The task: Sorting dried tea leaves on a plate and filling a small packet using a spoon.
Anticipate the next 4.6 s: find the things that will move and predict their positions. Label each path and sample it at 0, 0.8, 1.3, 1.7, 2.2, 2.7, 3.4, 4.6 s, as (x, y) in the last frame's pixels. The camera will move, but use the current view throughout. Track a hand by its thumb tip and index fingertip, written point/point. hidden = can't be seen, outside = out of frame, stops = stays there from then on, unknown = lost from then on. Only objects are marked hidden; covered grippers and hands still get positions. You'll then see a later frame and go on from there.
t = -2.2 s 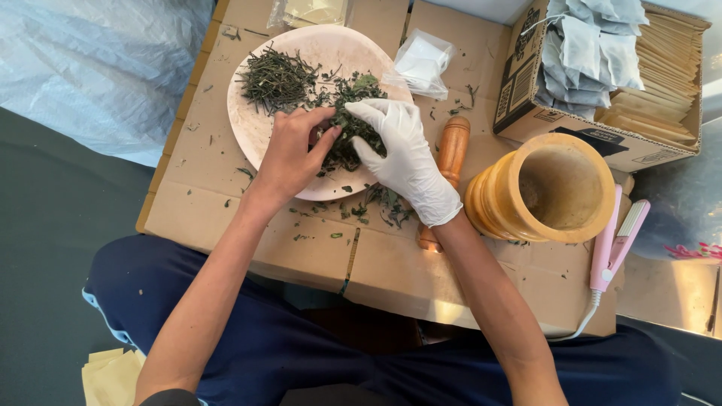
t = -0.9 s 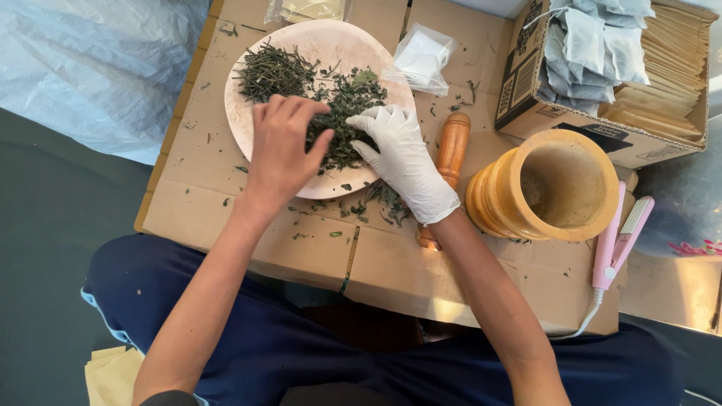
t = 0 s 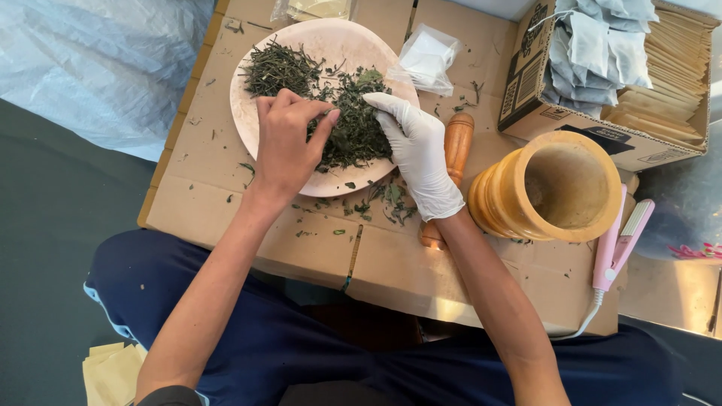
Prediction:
left hand: (338, 113)/(334, 115) (354, 130)/(347, 123) (349, 116)/(347, 117) (356, 126)/(350, 113) (354, 128)/(352, 114) (354, 127)/(352, 127) (352, 123)/(347, 124) (335, 114)/(334, 118)
right hand: (376, 109)/(368, 92) (368, 123)/(360, 105) (375, 108)/(366, 92) (368, 119)/(362, 91) (363, 123)/(360, 82) (363, 135)/(359, 85) (354, 130)/(353, 124) (370, 114)/(362, 110)

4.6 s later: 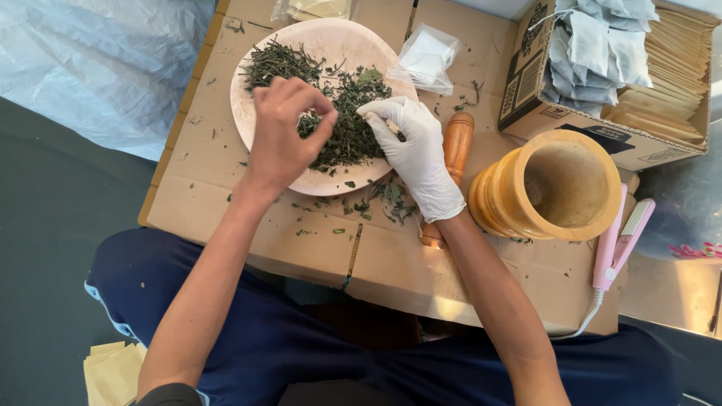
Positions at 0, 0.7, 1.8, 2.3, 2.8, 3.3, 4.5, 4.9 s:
left hand: (335, 113)/(333, 117) (254, 59)/(261, 49) (352, 119)/(350, 120) (353, 118)/(349, 120) (347, 114)/(340, 114) (339, 115)/(332, 119) (313, 82)/(307, 88) (306, 79)/(299, 78)
right hand: (369, 113)/(361, 109) (361, 142)/(366, 130) (368, 115)/(366, 116) (355, 131)/(355, 117) (373, 113)/(378, 112) (359, 140)/(356, 127) (364, 132)/(360, 127) (368, 132)/(365, 125)

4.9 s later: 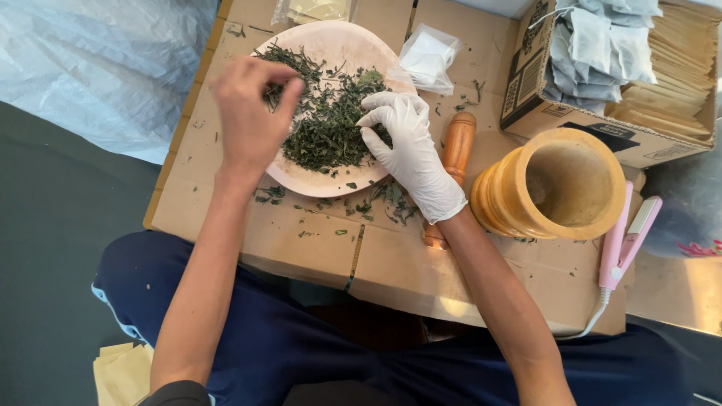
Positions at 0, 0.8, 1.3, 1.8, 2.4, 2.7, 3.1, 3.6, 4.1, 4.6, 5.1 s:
loose dried green tea leaves: (335, 124) (352, 121) (345, 120) (347, 122) (344, 123) (343, 123) (341, 121) (341, 122) (344, 122) (347, 123) (342, 121)
left hand: (304, 81)/(297, 79) (353, 121)/(347, 124) (337, 106)/(333, 112) (349, 119)/(342, 123) (347, 118)/(340, 122) (343, 113)/(337, 120) (339, 111)/(331, 115) (339, 113)/(326, 105) (342, 118)/(341, 120) (348, 124)/(348, 127) (332, 106)/(328, 109)
right hand: (367, 132)/(364, 125) (360, 125)/(360, 121) (366, 119)/(359, 114) (356, 127)/(353, 123) (357, 131)/(352, 127) (358, 125)/(357, 122) (354, 128)/(352, 127) (358, 124)/(355, 124) (363, 123)/(350, 106) (356, 124)/(351, 124) (371, 112)/(368, 117)

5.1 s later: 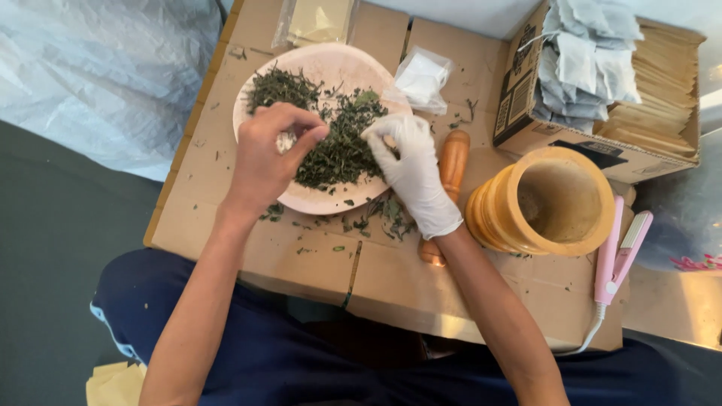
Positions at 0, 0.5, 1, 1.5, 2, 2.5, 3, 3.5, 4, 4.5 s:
left hand: (332, 129)/(327, 132) (268, 85)/(262, 81) (345, 176)/(343, 144) (342, 142)/(337, 140) (338, 139)/(332, 132) (339, 136)/(332, 135) (345, 151)/(347, 131) (330, 146)/(331, 143) (337, 141)/(334, 135) (323, 172)/(315, 166)
right hand: (369, 134)/(366, 138) (392, 134)/(370, 109) (375, 154)/(364, 138) (372, 135)/(363, 127) (373, 137)/(373, 128) (359, 167)/(363, 151) (358, 149)/(356, 142) (372, 136)/(363, 126) (373, 137)/(363, 124) (370, 138)/(355, 123)

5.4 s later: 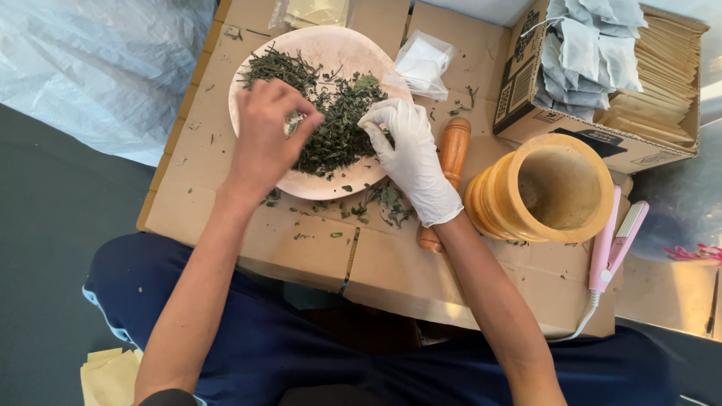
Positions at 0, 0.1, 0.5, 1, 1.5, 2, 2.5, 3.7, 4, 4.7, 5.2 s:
left hand: (322, 114)/(315, 119) (299, 92)/(292, 96) (261, 64)/(257, 61) (328, 149)/(329, 132) (327, 131)/(333, 120) (338, 131)/(339, 122) (352, 137)/(354, 117) (330, 110)/(322, 114) (340, 119)/(335, 123) (326, 107)/(321, 105) (351, 124)/(349, 129)
right hand: (366, 124)/(361, 120) (368, 130)/(366, 128) (373, 150)/(362, 111) (367, 137)/(363, 118) (375, 122)/(367, 95) (366, 116)/(366, 99) (359, 136)/(353, 121) (370, 129)/(358, 121) (353, 139)/(350, 106) (364, 132)/(361, 124) (355, 131)/(353, 123)

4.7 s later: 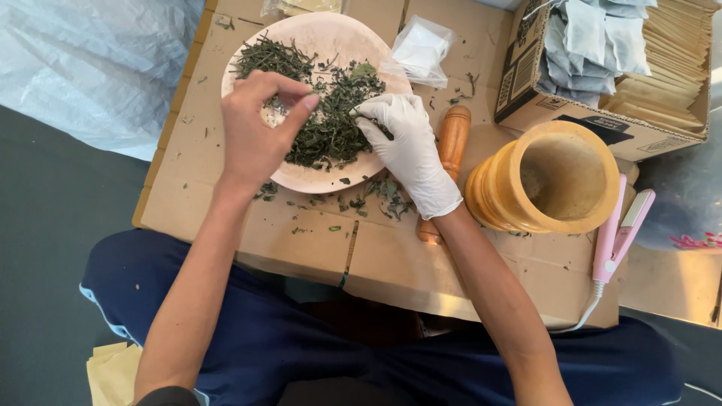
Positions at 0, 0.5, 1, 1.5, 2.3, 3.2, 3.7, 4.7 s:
left hand: (320, 97)/(314, 95) (346, 113)/(344, 119) (323, 98)/(319, 105) (328, 111)/(318, 119) (336, 116)/(333, 108) (323, 100)/(318, 96) (331, 108)/(324, 104) (348, 124)/(345, 110)
right hand: (360, 122)/(357, 114) (352, 121)/(349, 113) (363, 118)/(353, 111) (377, 128)/(354, 88) (369, 113)/(359, 99) (377, 107)/(363, 91) (377, 109)/(360, 91) (358, 128)/(348, 119)

